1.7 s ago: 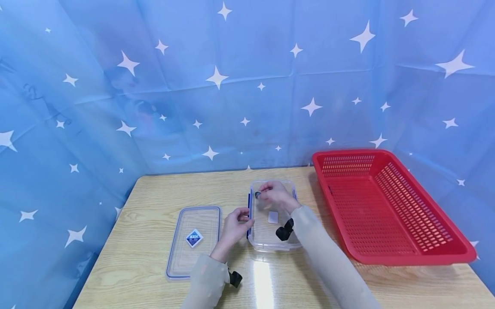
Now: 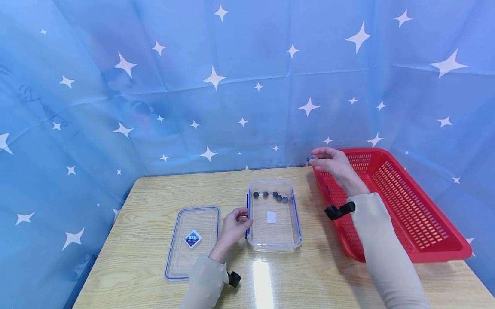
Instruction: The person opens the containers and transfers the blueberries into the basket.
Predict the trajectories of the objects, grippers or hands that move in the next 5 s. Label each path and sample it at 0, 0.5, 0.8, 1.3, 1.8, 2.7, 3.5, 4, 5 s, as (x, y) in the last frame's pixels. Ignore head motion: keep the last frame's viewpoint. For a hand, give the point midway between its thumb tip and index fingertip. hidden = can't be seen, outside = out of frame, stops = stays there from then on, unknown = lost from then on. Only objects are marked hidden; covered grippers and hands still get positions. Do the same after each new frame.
blueberry: (309, 159) (333, 157) (345, 159) (358, 165) (338, 195) hidden hidden hidden hidden
right hand: (318, 156) (340, 155) (353, 157) (367, 163) (369, 166) (337, 159) (301, 164) (279, 174) (267, 189)

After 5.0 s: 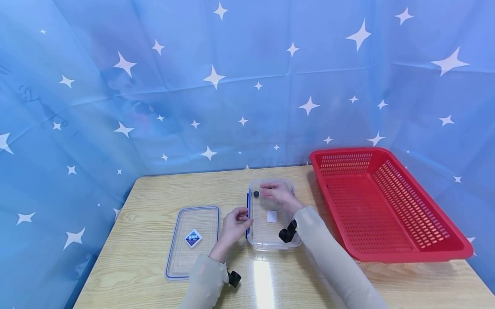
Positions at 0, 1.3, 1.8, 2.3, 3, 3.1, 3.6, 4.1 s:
blueberry: (256, 194) (256, 194) (255, 197) (255, 200) (254, 202) (254, 202) (259, 196) (267, 187)
right hand: (267, 188) (264, 193) (263, 198) (262, 202) (261, 204) (261, 204) (265, 199) (274, 188)

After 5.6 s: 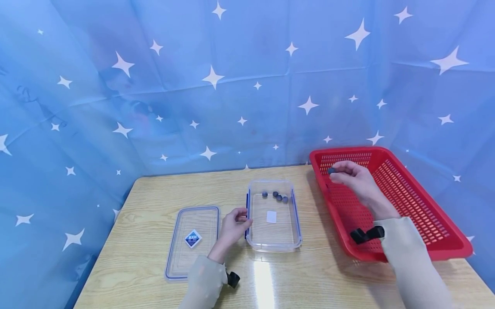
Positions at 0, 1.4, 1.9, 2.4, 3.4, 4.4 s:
blueberry: (331, 171) (352, 180) hidden hidden hidden hidden
right hand: (338, 172) (361, 177) (358, 170) (335, 162) (286, 170) (272, 192)

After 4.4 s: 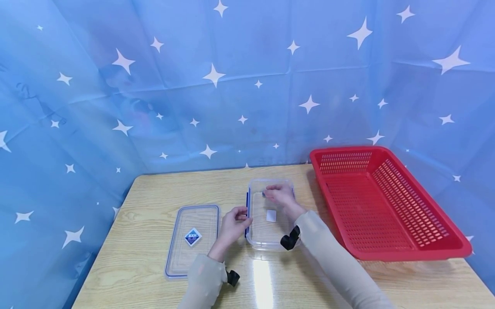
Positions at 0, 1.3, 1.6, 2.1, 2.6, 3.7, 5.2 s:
blueberry: (264, 194) (258, 194) (256, 195) (254, 196) (253, 199) (255, 189) (291, 170)
right hand: (272, 191) (267, 193) (263, 193) (260, 195) (259, 196) (261, 191) (297, 171)

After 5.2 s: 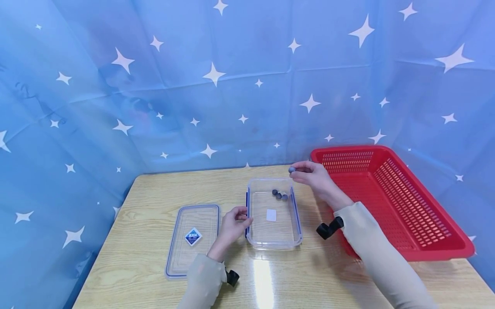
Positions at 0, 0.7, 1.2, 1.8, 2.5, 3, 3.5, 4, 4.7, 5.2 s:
blueberry: (292, 170) (328, 166) (348, 171) (352, 178) (335, 199) stops
right hand: (297, 171) (333, 166) (356, 172) (360, 178) (361, 170) (339, 163) (314, 160) (294, 165) (282, 181) (282, 190)

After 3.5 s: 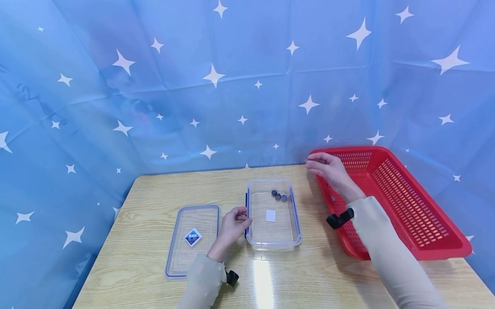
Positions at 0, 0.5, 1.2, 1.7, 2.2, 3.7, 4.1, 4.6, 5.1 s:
blueberry: (274, 193) (274, 193) (274, 193) (273, 192) (273, 191) (257, 192) stops
blueberry: (284, 198) (284, 198) (284, 198) hidden hidden hidden hidden hidden (271, 193)
right hand: (313, 160) (293, 165) (281, 181) (281, 190) (281, 192) (283, 196) (283, 196) (282, 193) (277, 196)

